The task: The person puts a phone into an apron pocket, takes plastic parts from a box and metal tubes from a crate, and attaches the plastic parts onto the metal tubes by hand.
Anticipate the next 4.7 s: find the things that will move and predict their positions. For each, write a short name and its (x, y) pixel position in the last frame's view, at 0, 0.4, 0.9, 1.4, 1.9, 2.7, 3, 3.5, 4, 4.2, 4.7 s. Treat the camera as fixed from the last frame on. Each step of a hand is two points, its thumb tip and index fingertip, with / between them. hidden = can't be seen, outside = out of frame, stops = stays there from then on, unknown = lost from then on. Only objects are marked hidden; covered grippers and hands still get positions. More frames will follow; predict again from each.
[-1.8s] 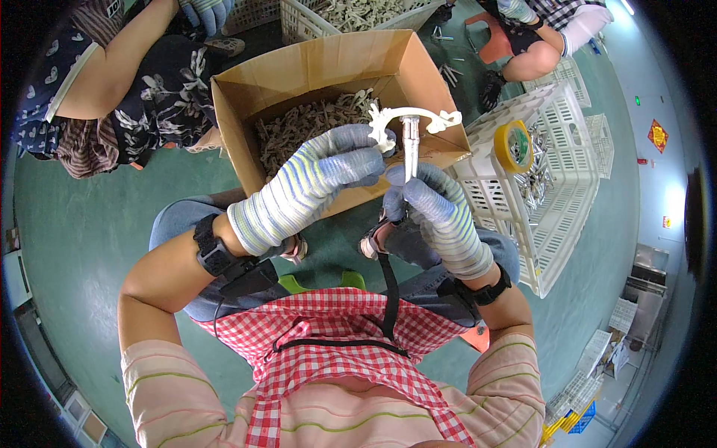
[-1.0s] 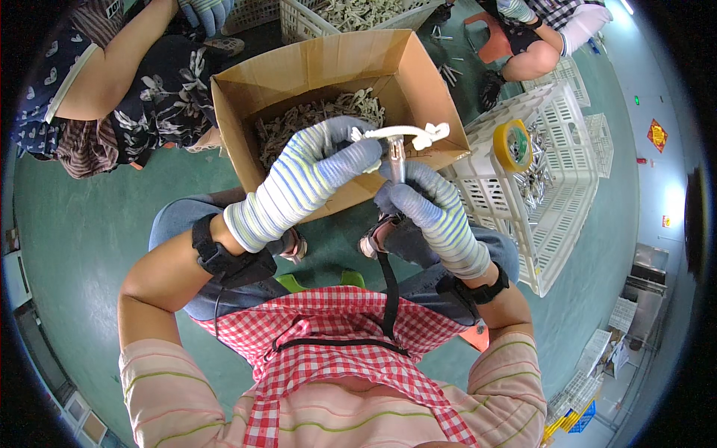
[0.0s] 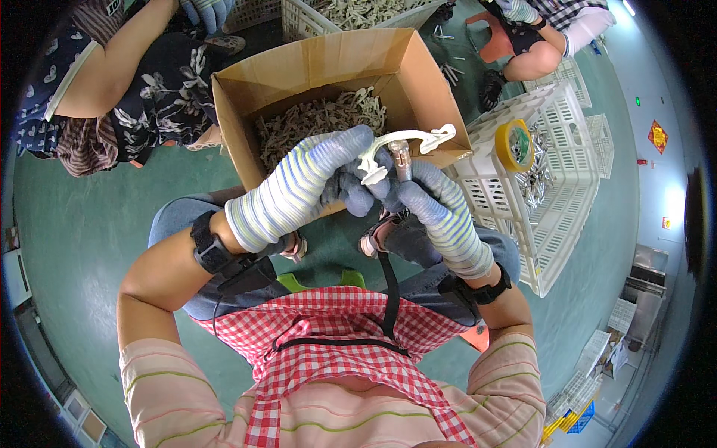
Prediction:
white curved plastic part: (401, 136) (402, 138) (405, 145) (409, 150) (403, 148) (402, 144) (403, 143) (405, 144) (384, 109) (383, 101) (405, 145)
left hand: (363, 125)/(382, 166) (363, 127)/(376, 171) (366, 135)/(376, 181) (372, 150)/(387, 176) (368, 144)/(380, 173) (363, 135)/(380, 163) (359, 132)/(378, 159) (357, 134)/(379, 163) (355, 122)/(373, 146) (358, 121)/(374, 145) (379, 176)/(378, 179)
right hand: (404, 185)/(389, 170) (404, 185)/(389, 173) (401, 186)/(388, 168) (407, 182)/(395, 164) (405, 182)/(388, 167) (406, 181)/(387, 166) (409, 180)/(388, 161) (409, 182)/(389, 162) (409, 182)/(390, 164) (411, 182)/(391, 166) (414, 184)/(406, 160)

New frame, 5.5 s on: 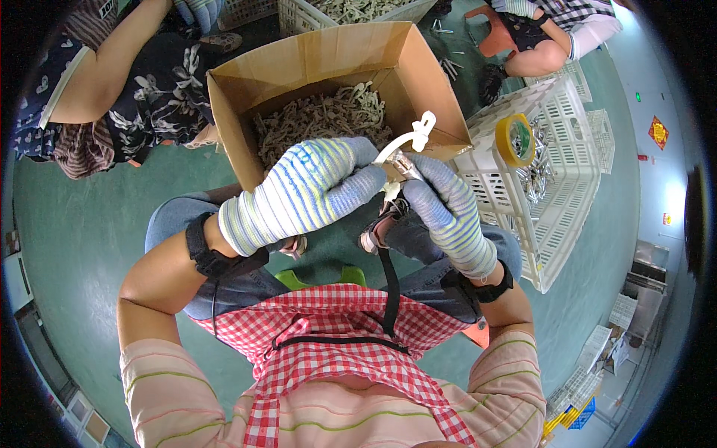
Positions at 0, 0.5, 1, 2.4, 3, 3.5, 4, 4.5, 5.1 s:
white curved plastic part: (398, 142) (389, 149) (402, 137) (339, 210) (340, 229) (378, 173) (413, 147) (381, 142) (510, 75)
silver metal tube: (407, 167) (398, 173) (412, 162) (355, 215) (351, 239) (392, 189) (408, 165) (390, 165) (501, 109)
left hand: (375, 176)/(367, 171) (368, 191)/(360, 181) (381, 191)/(395, 127) (340, 113)/(388, 150) (350, 137)/(396, 178) (342, 116)/(384, 137) (385, 156)/(395, 136) (389, 171)/(394, 144) (363, 141)/(377, 130)
right hand: (409, 183)/(400, 156) (402, 187)/(392, 164) (413, 176)/(407, 152) (361, 230)/(359, 212) (359, 246)/(361, 238) (390, 204)/(385, 182) (409, 176)/(395, 155) (395, 188)/(387, 168) (497, 132)/(480, 119)

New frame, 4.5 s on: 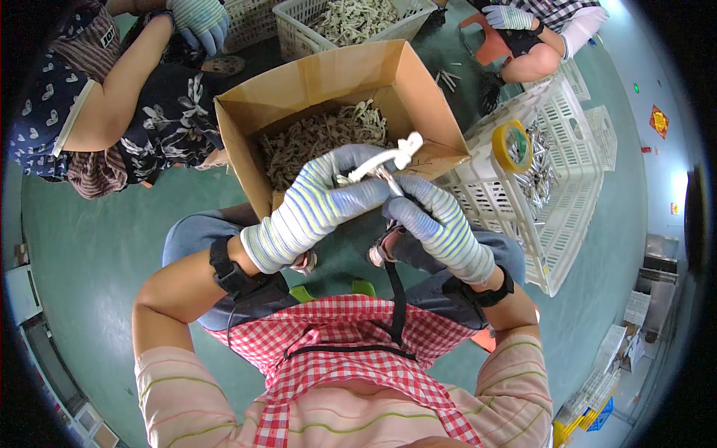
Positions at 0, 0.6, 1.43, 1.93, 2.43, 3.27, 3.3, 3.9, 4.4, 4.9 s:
white curved plastic part: (379, 160) (498, 85) (342, 172) (335, 137) (350, 175) (308, 184) (306, 185) (317, 205) (321, 208) (315, 212)
silver metal tube: (389, 181) (490, 120) (365, 200) (357, 162) (354, 187) (316, 195) (313, 196) (326, 218) (330, 220) (324, 223)
left hand: (386, 188)/(391, 162) (360, 161)/(374, 149) (381, 228)/(391, 190) (370, 169)/(371, 164) (367, 194)/(374, 179) (332, 205)/(342, 176) (326, 206)/(334, 171) (351, 230)/(345, 217) (355, 230)/(347, 219) (348, 235)/(344, 204)
right hand: (394, 203)/(387, 185) (488, 143)/(471, 131) (400, 223)/(363, 223) (560, 213)/(562, 201) (526, 263)/(532, 259) (501, 258)/(511, 257) (501, 259)/(511, 256) (509, 192)/(511, 190) (484, 196)/(494, 191) (490, 193)/(495, 186)

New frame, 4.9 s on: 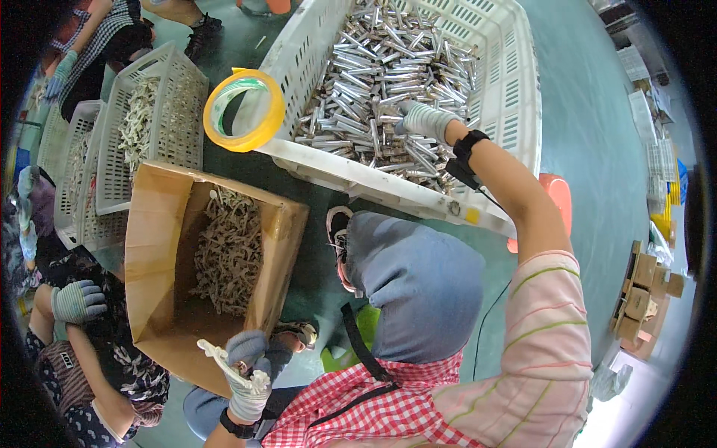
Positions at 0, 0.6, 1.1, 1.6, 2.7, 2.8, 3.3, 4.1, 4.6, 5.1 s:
white curved plastic part: (231, 371) (211, 317) (186, 341) (188, 339) (182, 357) (191, 356) (210, 346) (200, 352) (175, 350) (163, 207)
silver metal tube: (244, 368) (221, 360) (197, 350) (199, 336) (196, 357) (206, 355) (228, 348) (215, 352) (202, 359) (221, 251)
bunch of silver metal tubes: (398, 113) (301, 122) (232, 340) (232, 355) (258, 358) (262, 353) (254, 338) (248, 346) (253, 372) (285, 271)
left hand: (270, 357)/(248, 335) (236, 331)/(230, 312) (216, 368)/(204, 338) (213, 367)/(213, 332) (205, 377)/(198, 344) (216, 375)/(207, 343) (225, 369)/(213, 320) (235, 373)/(226, 347) (209, 387)/(232, 328) (158, 323)/(168, 298)
right hand: (394, 129)/(396, 112) (313, 197)/(291, 151) (247, 360)/(230, 343) (243, 377)/(230, 358) (249, 369)/(225, 356) (250, 367)/(227, 353) (246, 359)/(228, 344) (250, 366)/(236, 359) (256, 390)/(239, 382) (258, 293)/(228, 255)

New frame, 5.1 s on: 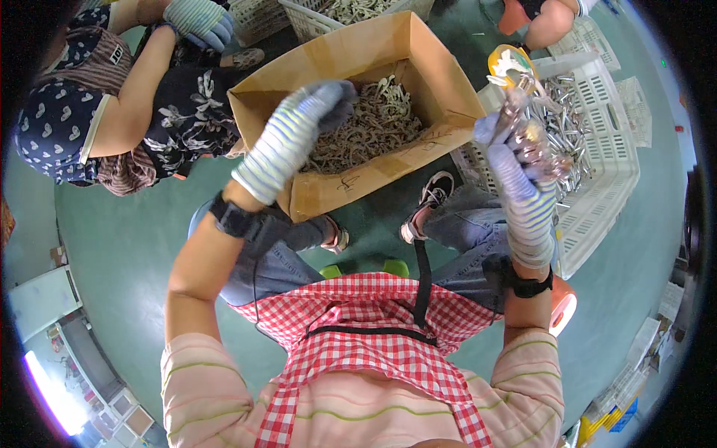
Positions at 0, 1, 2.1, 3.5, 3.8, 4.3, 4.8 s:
white curved plastic part: (515, 65) (492, 74) (481, 91) stops
silver metal tube: (507, 110) (482, 100) (475, 119) stops
bunch of silver metal tubes: (534, 151) (488, 140) (467, 153) (462, 160) stops
white curved plastic part: hidden hidden (346, 118) hidden (337, 129) (331, 115) (388, 101)
left hand: (337, 90)/(355, 90) (338, 150)/(341, 146) (342, 95)/(340, 97) (334, 112)/(324, 107) (346, 116)/(359, 88) (337, 96)/(335, 94) (374, 116)/(390, 108)
right hand: (499, 147)/(493, 115) (469, 151)/(467, 126) (449, 165)/(447, 142) (446, 172)/(444, 147) stops

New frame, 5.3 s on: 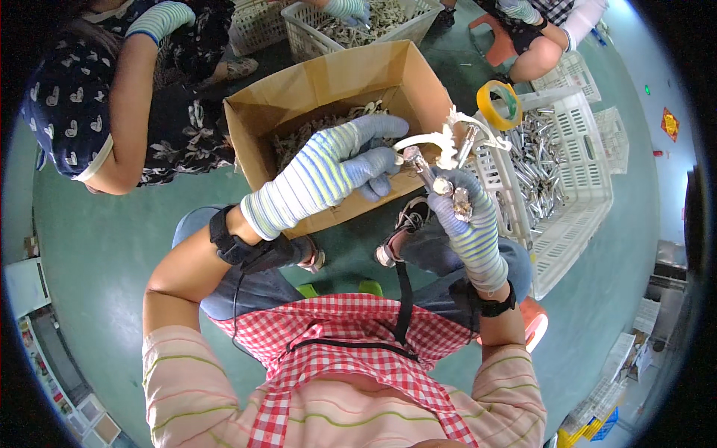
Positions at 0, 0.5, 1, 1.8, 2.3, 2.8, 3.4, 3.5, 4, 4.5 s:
white curved plastic part: (477, 123) (471, 125) (478, 123) (473, 127) (486, 121) (479, 122) (470, 123) (469, 124) (452, 127) (452, 127)
bunch of silver metal tubes: (447, 189) (460, 187) (458, 191) (454, 199) (462, 201) stops
white curved plastic part: (422, 140) (425, 130) (424, 136) (424, 149) stops
left hand: (386, 148)/(401, 133) (384, 156)/(400, 128) (389, 165)/(409, 126) (391, 185)/(414, 144) (398, 184)/(409, 140) (398, 171)/(409, 172) (395, 171)/(413, 185) (394, 172)/(413, 187) (392, 167)/(406, 170) (392, 175)/(406, 132)

